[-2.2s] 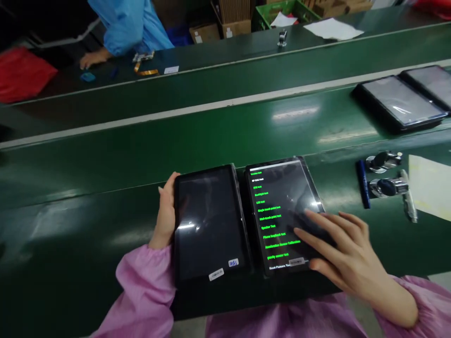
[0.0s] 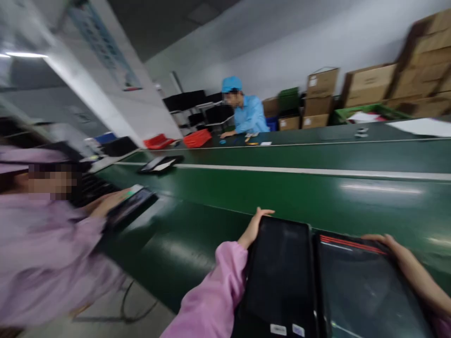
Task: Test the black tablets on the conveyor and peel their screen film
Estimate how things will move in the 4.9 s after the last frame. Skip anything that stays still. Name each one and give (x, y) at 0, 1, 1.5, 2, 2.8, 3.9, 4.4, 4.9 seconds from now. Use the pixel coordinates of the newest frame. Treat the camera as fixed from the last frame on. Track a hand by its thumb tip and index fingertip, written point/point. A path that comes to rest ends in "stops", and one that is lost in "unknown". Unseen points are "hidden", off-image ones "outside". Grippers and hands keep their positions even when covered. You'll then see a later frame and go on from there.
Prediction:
black tablet with dark screen and two stickers: (282, 277) (275, 275) (279, 280) (280, 278) (275, 260) (274, 269) (276, 244) (277, 225)
black tablet with lit screen: (370, 289) (373, 318) (373, 318) (373, 318) (368, 316) (359, 312) (367, 315) (384, 254)
left hand: (264, 203)/(273, 213) (264, 212)/(268, 209) (266, 214)/(271, 210) (266, 213)/(270, 211) (263, 213)/(266, 213) (250, 221)/(251, 216) unknown
right hand: (379, 233)/(361, 244) (334, 253)/(329, 239) (332, 251)/(329, 244) (333, 255)/(326, 248) (387, 251)/(374, 236) (422, 270)/(400, 254) outside/(399, 312) (434, 285)/(422, 254)

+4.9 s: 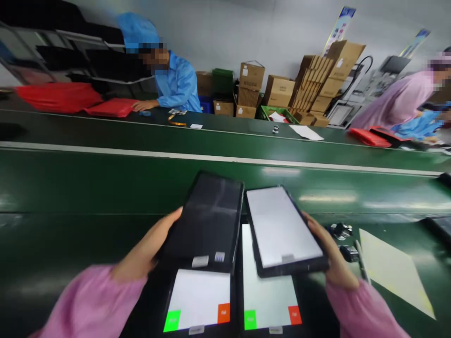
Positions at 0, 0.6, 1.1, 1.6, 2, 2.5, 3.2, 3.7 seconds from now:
black tablet with dark screen and two stickers: (204, 223) (229, 181) stops
black tablet with lit screen: (282, 228) (272, 189) stops
clear screen film: hidden (268, 276) (268, 297) (252, 323) (265, 281) (263, 211) stops
left hand: (182, 212)/(192, 223) (209, 220)/(208, 222) outside/(273, 336) (209, 317)/(222, 328) (228, 254)/(242, 231) unknown
right hand: (303, 242)/(299, 222) (276, 220)/(274, 221) outside outside (290, 298)/(283, 311) (275, 208)/(279, 209) stops

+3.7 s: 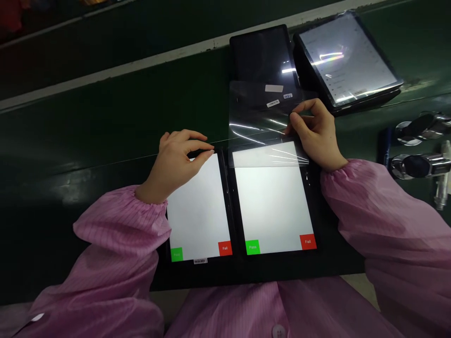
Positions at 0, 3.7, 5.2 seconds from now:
clear screen film: (266, 125) (280, 196) (280, 196)
clear screen film: (199, 207) hidden (173, 133)
left hand: (210, 150)/(213, 152) (155, 196)/(156, 168) (176, 238)/(184, 215)

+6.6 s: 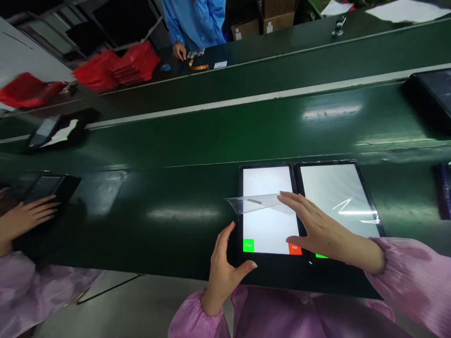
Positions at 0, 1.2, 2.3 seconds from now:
clear screen film: (259, 201) (272, 213) hidden
left hand: (255, 260)/(233, 223) (254, 270)/(231, 238) (259, 256)/(250, 227)
right hand: (292, 230)/(275, 196) (324, 262)/(303, 255) (354, 248)/(341, 228)

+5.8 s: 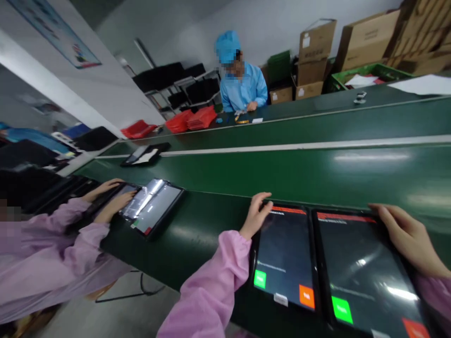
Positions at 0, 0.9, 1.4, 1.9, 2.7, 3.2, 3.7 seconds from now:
black tablet with lit screen: hidden (360, 269) (360, 269) (360, 269) (360, 269) (371, 279) (367, 276)
left hand: (272, 203)/(270, 198) (253, 272)/(251, 257) (260, 236)/(257, 219) (266, 223)/(268, 214) (270, 222)/(271, 213) (268, 198)/(267, 193) (276, 212)/(266, 194)

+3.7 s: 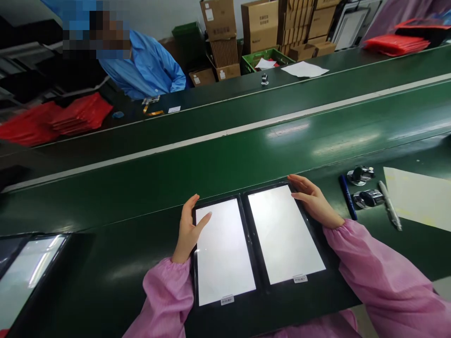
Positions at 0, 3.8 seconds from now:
black tablet with lit screen: (223, 250) (255, 152)
black tablet with lit screen: (285, 234) (302, 142)
left hand: (209, 211)/(197, 195) (199, 269)/(188, 243)
right hand: (290, 193)/(285, 176) (361, 202)/(368, 187)

